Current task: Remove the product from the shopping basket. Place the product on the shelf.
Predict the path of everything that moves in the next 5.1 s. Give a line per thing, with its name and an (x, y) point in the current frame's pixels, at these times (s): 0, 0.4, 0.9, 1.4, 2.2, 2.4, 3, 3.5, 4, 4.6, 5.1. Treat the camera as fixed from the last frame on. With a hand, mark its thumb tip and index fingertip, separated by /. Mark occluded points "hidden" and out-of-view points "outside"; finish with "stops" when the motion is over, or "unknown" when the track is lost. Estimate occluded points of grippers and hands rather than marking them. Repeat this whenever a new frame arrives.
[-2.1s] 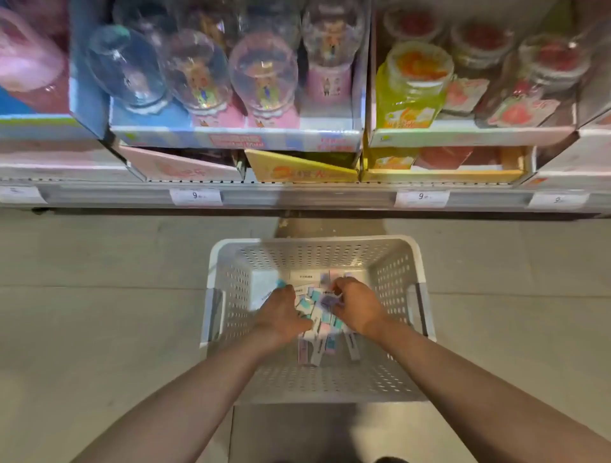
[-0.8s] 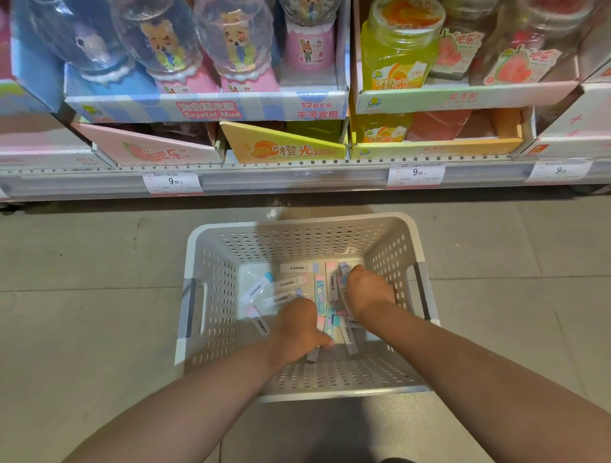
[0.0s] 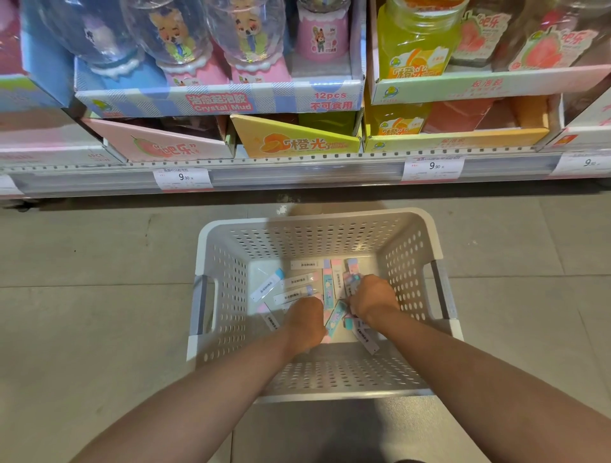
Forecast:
left hand: (324, 326)/(317, 312) (309, 297)/(309, 303) (293, 207)/(267, 220) unknown
right hand: (349, 301)/(358, 281) (353, 290)/(356, 291) (364, 212)/(368, 219) unknown

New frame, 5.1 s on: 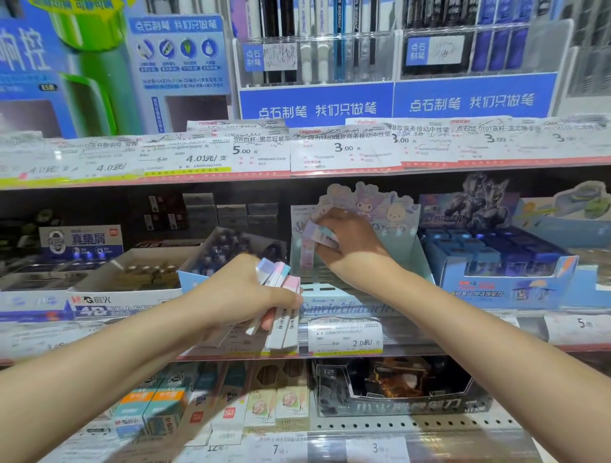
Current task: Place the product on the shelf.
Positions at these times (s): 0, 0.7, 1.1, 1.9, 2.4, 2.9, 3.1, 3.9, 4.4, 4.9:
pink lead case with purple cap: (322, 236) (318, 245) (341, 239) (341, 247) (306, 245) (303, 251) (302, 255) (301, 257) (301, 257) hidden
purple lead case with teal cap: hidden hidden hidden (349, 224) (333, 221) (329, 236) (328, 241) (338, 253) (324, 242) (301, 253)
right hand: (317, 238)/(307, 227) (304, 246)/(306, 239) (324, 219)/(331, 236) (327, 220)/(343, 247) (309, 226)/(302, 217) (307, 237)/(296, 232) (309, 244)/(296, 241) (322, 243)/(316, 225) (312, 225)/(307, 210) (304, 237)/(286, 222)

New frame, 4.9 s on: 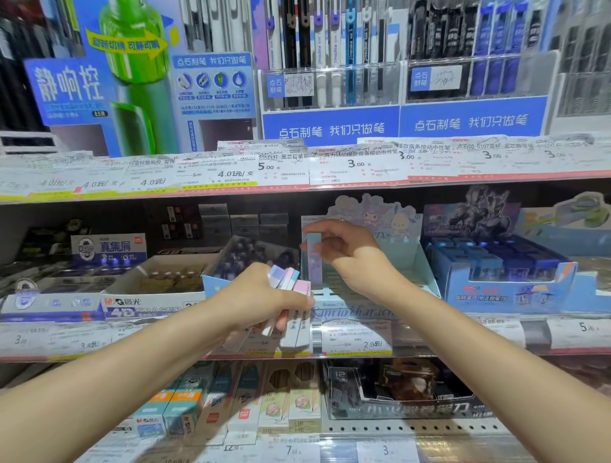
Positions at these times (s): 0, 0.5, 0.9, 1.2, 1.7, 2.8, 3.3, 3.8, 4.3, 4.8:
blue lead case with pink cap: (303, 315) (303, 315) (300, 291) (305, 275) (317, 268) (331, 242) (315, 261) (314, 266) (315, 272) hidden
blue lead case with pink cap: (293, 314) (293, 314) (291, 291) (296, 276) (295, 282) (290, 308) (283, 346) (276, 344) (278, 346) (289, 314)
purple lead case with teal cap: (281, 297) (280, 297) (274, 280) (278, 272) (285, 273) (273, 292) (279, 312) (272, 314) (273, 316) (270, 296)
blue lead case with pink cap: hidden hidden (267, 280) (271, 273) (278, 273) (265, 293) (272, 314) (266, 314) (266, 316) (262, 296)
pink lead case with purple cap: (276, 276) (276, 276) (261, 258) (261, 252) (265, 257) (257, 272) (275, 292) (269, 290) (270, 292) (257, 272)
left hand: (315, 296)/(301, 312) (316, 295)/(301, 314) (311, 269)/(311, 284) (316, 255)/(323, 257) (326, 255)/(319, 272) (304, 282)/(304, 292) (298, 320)/(320, 298) (296, 322)/(301, 315) (297, 321)/(314, 307) (301, 295)/(293, 298)
right hand: (317, 244)/(301, 230) (319, 251)/(309, 254) (312, 268)/(320, 257) (296, 292)/(302, 272) (318, 282)/(321, 278) (323, 238)/(327, 214) (314, 255)/(309, 236) (313, 255)/(307, 251) (338, 261)/(310, 261) (310, 280)/(299, 267)

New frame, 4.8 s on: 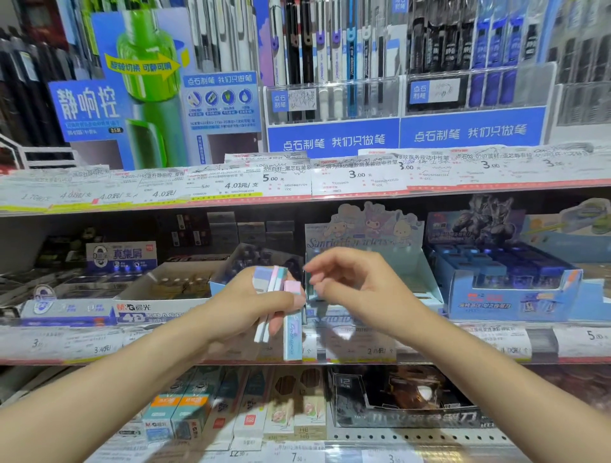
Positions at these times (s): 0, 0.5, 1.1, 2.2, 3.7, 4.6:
blue lead case with pink cap: (293, 321) (326, 283) (321, 273) (316, 282) hidden (316, 278)
purple lead case with teal cap: (274, 303) (279, 292) (287, 327) (278, 316) (327, 266) (340, 256)
blue lead case with pink cap: (266, 303) (272, 292) (282, 323) (272, 314) (300, 297) (284, 315)
pink lead case with purple cap: (262, 279) (264, 270) (275, 322) (266, 311) (285, 269) (275, 300)
left hand: (304, 302)/(297, 304) (313, 269)/(323, 279) (303, 333)/(327, 298) (296, 334)/(325, 313) (326, 264)/(342, 278) (312, 302)/(329, 305)
right hand: (314, 287)/(303, 274) (318, 287)/(314, 248) (313, 274)/(318, 248) (349, 282)/(309, 274) (323, 256)/(320, 230) (338, 252)/(341, 239)

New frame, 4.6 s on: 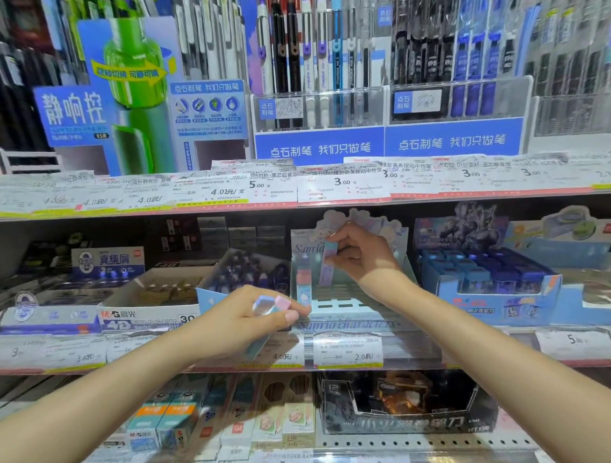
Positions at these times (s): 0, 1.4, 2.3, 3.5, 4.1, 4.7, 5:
blue lead case with pink cap: (271, 321) (271, 319) (315, 269) (324, 267) (327, 270) (322, 276) hidden
pink lead case with purple cap: (263, 305) (266, 300) (286, 272) (267, 308) (268, 306) (277, 292) (290, 289)
left hand: (299, 307)/(316, 311) (304, 304)/(312, 319) (335, 266)/(337, 300) (308, 337)/(321, 305) (308, 335)/(322, 301) (320, 323)/(324, 299) (327, 324)/(323, 322)
right hand: (326, 257)/(329, 244) (358, 263)/(317, 257) (315, 277)/(310, 254) (327, 265)/(315, 258) (350, 258)/(324, 256) (334, 262)/(311, 234) (288, 291)/(291, 283)

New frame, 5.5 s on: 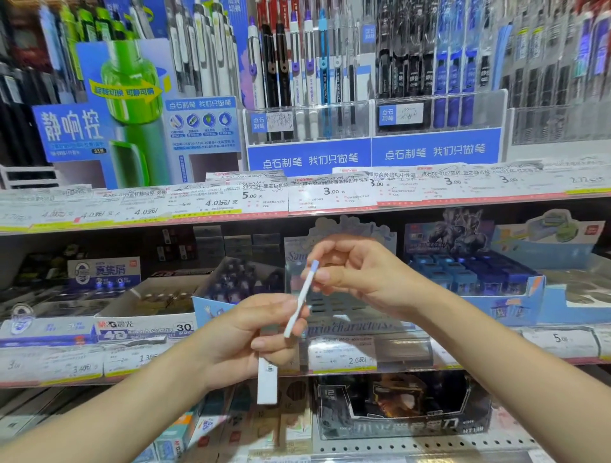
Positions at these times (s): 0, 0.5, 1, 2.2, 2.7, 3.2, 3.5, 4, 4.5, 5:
pink lead case with purple cap: (302, 298) (317, 265) (320, 274) (316, 284) hidden hidden hidden hidden hidden hidden
purple lead case with teal cap: (267, 376) hidden hidden (254, 351) (291, 349) (304, 299) (316, 282) (321, 280) (317, 286) (318, 286)
left hand: (303, 310)/(306, 319) (314, 307)/(302, 304) (285, 355)/(294, 329) (272, 325)/(295, 289) (292, 251)/(319, 294) (320, 315)/(319, 311) (320, 308)/(308, 296) (301, 340)/(308, 279) (302, 338)/(311, 282) (300, 337)/(309, 284)
right hand: (313, 277)/(307, 264) (316, 254)/(305, 229) (316, 265)/(318, 250) (336, 276)/(309, 259) (287, 316)/(291, 314) (312, 272)/(300, 262) (315, 265)/(310, 244) (318, 268)/(317, 254) (321, 276)/(310, 270) (344, 287)/(309, 274)

